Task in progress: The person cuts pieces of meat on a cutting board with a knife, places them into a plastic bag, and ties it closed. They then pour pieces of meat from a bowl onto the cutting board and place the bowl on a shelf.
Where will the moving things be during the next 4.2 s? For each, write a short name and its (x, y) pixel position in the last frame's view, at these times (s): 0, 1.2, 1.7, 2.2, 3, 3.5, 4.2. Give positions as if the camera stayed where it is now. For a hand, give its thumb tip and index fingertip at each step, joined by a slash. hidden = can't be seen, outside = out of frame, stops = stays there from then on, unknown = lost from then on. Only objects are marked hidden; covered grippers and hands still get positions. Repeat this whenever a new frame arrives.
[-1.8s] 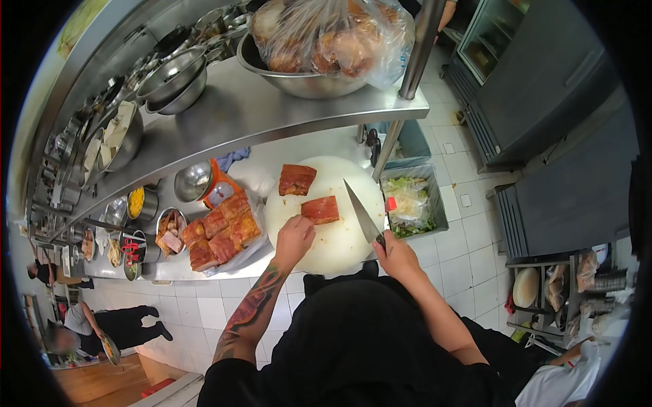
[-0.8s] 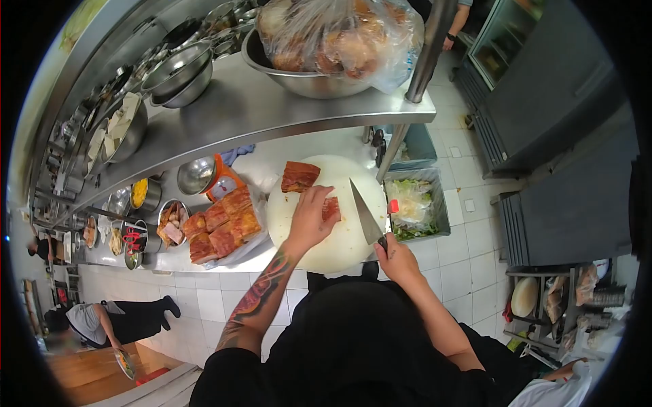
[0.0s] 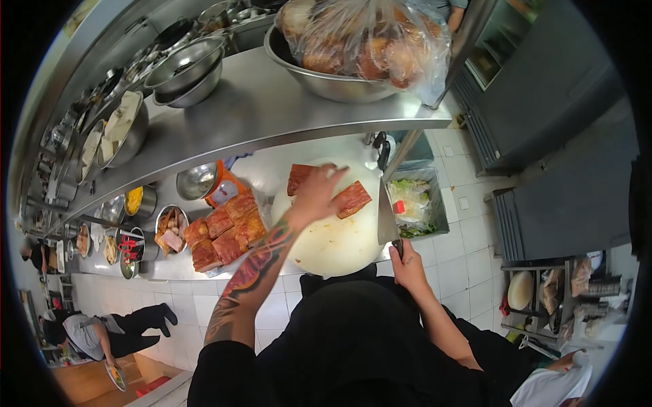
chef's knife with dark handle: (387, 222) (386, 221) (385, 221) (384, 221) (355, 241) (351, 238) (355, 250)
rectangular block of cured pork: (350, 199) (211, 175) (212, 177) (235, 185) (309, 225) (312, 230) (319, 235)
left hand: (339, 197)/(345, 165) (214, 174)/(208, 170) (213, 173)/(210, 167) (230, 186)/(229, 170) (307, 232)/(292, 204) (306, 237)/(321, 213) (325, 240)/(314, 224)
right hand: (392, 245)/(395, 242) (388, 247)/(394, 241) (388, 247)/(394, 242) (388, 246)/(394, 239) (371, 260)/(371, 244) (368, 260)/(368, 243) (375, 272)/(378, 261)

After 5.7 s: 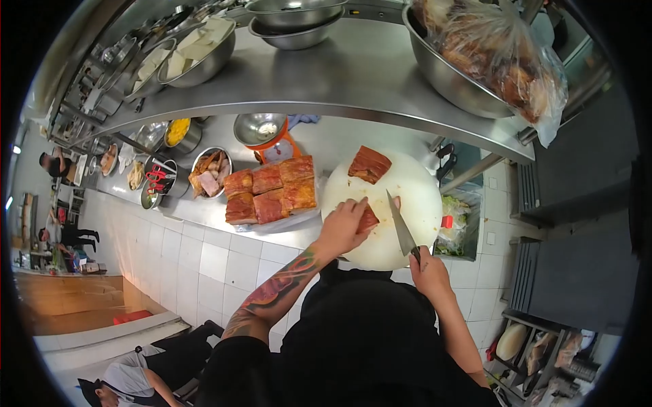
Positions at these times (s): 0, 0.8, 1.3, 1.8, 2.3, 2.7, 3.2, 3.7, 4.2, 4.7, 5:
chef's knife with dark handle: (403, 233) (403, 232) (427, 234) stops
rectangular block of cured pork: (364, 218) (288, 180) stops
squarish block of cured pork: (369, 165) (369, 165) (369, 165) (369, 165) (369, 165) (373, 167) (368, 195) (299, 131) (269, 134) stops
small pork trimming: (397, 202) (397, 202) (397, 202) (290, 176) (208, 160) hidden hidden hidden hidden hidden hidden
left hand: (364, 227)/(361, 194) (295, 170)/(280, 153) (319, 166)/(304, 147) (397, 209)/(395, 203) (205, 150)/(199, 147) (370, 177)/(382, 150) (373, 210)/(385, 175) (308, 131)/(305, 117) (273, 130)/(274, 121) stops
right hand: (412, 255)/(419, 254) (411, 256)/(417, 253) (431, 258)/(437, 253) stops

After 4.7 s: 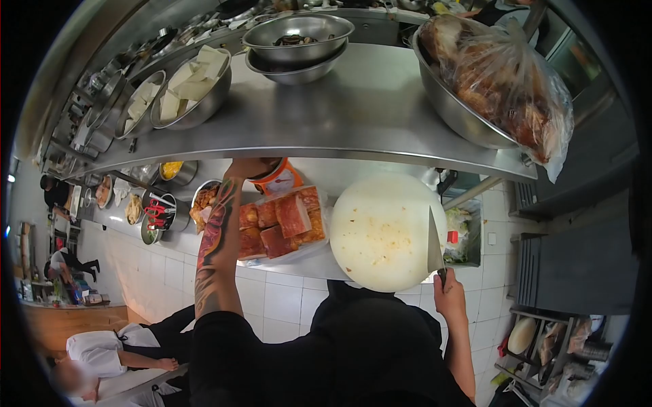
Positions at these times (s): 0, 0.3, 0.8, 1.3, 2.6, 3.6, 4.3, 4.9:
chef's knife with dark handle: (435, 251) (435, 250) (416, 255) (407, 266) (396, 253) (392, 247) (384, 240) (385, 238)
squarish block of cured pork: (268, 165) (269, 160) (377, 247) (375, 252) stops
left hand: (276, 157)/(275, 148) (273, 157)/(273, 149) (379, 260)/(384, 223) (383, 261)/(382, 248) (383, 258)/(379, 247) (383, 268)/(381, 253) (379, 268)/(370, 252) (379, 268)/(369, 253)
right hand: (437, 274)/(443, 273) (437, 275)/(443, 274) (426, 277)/(432, 269) (422, 289)/(428, 285) (406, 267)/(414, 267) (402, 270)/(408, 267) (397, 256)/(403, 255) (395, 252)/(402, 251)

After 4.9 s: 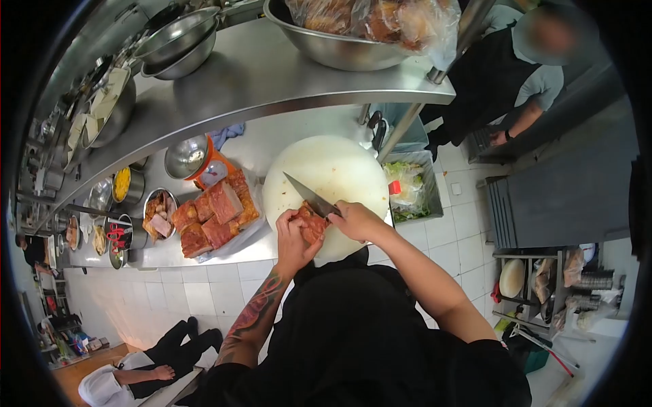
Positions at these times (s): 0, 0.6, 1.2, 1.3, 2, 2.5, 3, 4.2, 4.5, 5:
chef's knife with dark handle: (316, 201) (339, 190) (357, 190) (353, 189) (345, 190) (363, 201) (365, 202) (326, 192) (306, 189) (311, 197)
squarish block of cured pork: (311, 224) (310, 225) (307, 224) (307, 224) (307, 224) (307, 224) (307, 224) (302, 206) stops
dark pork trimming strip: hidden (274, 165) (281, 161) (301, 178) (257, 234) (129, 202) hidden hidden hidden hidden
left hand: (321, 234)/(304, 221) (311, 223)/(297, 201) (288, 161)/(289, 157) (302, 164)/(310, 163) (245, 214)/(261, 217) (130, 196)/(134, 196) (154, 192)/(151, 187) (313, 211)/(296, 197) (310, 210)/(294, 201) (310, 213)/(299, 202)
right hand: (330, 214)/(339, 211) (352, 213)/(357, 209) (373, 215)/(364, 217) (371, 214)/(361, 217) (363, 212)/(358, 215) (375, 220)/(375, 222) (374, 224)/(379, 220) (342, 215)/(347, 206) (326, 212)/(330, 205) (337, 217)/(340, 213)

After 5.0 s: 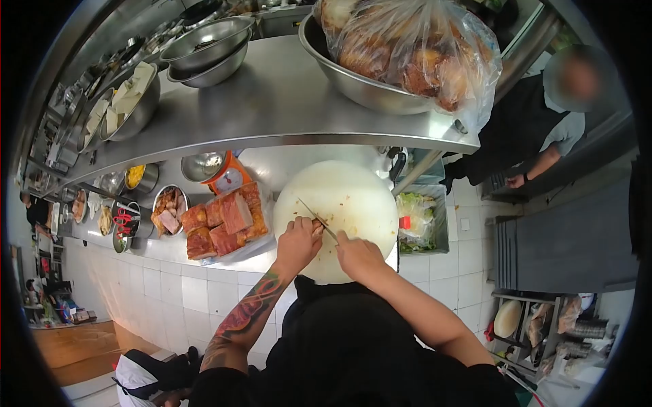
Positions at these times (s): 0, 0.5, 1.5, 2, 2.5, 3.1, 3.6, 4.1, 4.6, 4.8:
chef's knife with dark handle: (322, 223) (331, 227) (372, 228) (372, 228) (372, 229) (365, 229) (382, 237) (382, 246) (369, 214) (364, 217)
squarish block of cured pork: (314, 229) (307, 220) (215, 161) (214, 162) (215, 160) (208, 219) (203, 223) stops
small pork trimming: hidden (320, 209) (320, 209) (320, 209) (320, 209) (320, 209) (325, 212) (234, 205) (166, 200) hidden
left hand: (319, 237)/(309, 225) (311, 234)/(304, 213) (220, 149)/(214, 144) (217, 162)/(212, 150) (218, 161)/(214, 148) (214, 220)/(200, 205) (316, 214)/(329, 205) (252, 198)/(253, 192) (163, 206)/(164, 200) (187, 234)/(186, 229)
right hand: (344, 246)/(347, 243) (347, 245)/(352, 242) (377, 250)/(383, 248) (377, 248)/(382, 248) (376, 251)/(382, 248) (375, 250)/(379, 244) (391, 257)/(388, 255) (389, 266)/(387, 262) (369, 239)/(373, 223) (307, 225)/(311, 212)

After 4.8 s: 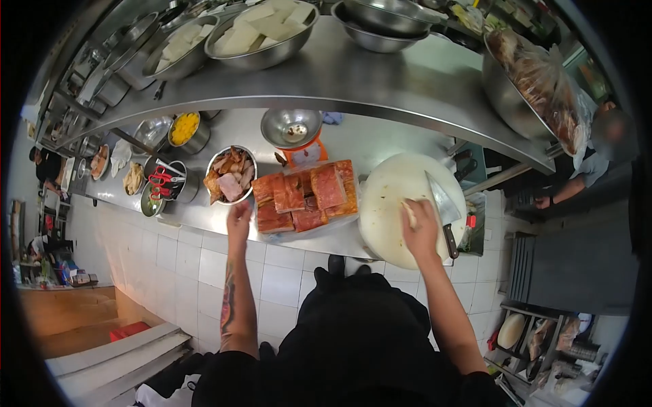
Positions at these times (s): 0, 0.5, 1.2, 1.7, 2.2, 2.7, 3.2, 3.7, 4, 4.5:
clear plastic bag of pork blocks: (306, 199) (305, 200) (299, 199) (298, 197) (293, 195) (298, 196) (292, 194) (289, 193) (301, 193) (304, 195)
left hand: (247, 204)/(246, 198) (254, 210)/(258, 211) (256, 216)/(256, 205) (255, 218)/(258, 219) (249, 205)/(252, 206) (256, 194)/(258, 198) (242, 185)/(247, 185) (241, 187)/(244, 175) (256, 194)/(245, 176) (264, 207)/(255, 197)
right hand: (404, 210)/(409, 198) (366, 181)/(362, 185) (354, 177)/(360, 171) (277, 230)/(259, 218) (277, 229)/(260, 217) (261, 225)/(251, 203) (260, 203)/(251, 179) (323, 165)/(329, 147) (362, 166)/(369, 149) (370, 164)/(364, 149)

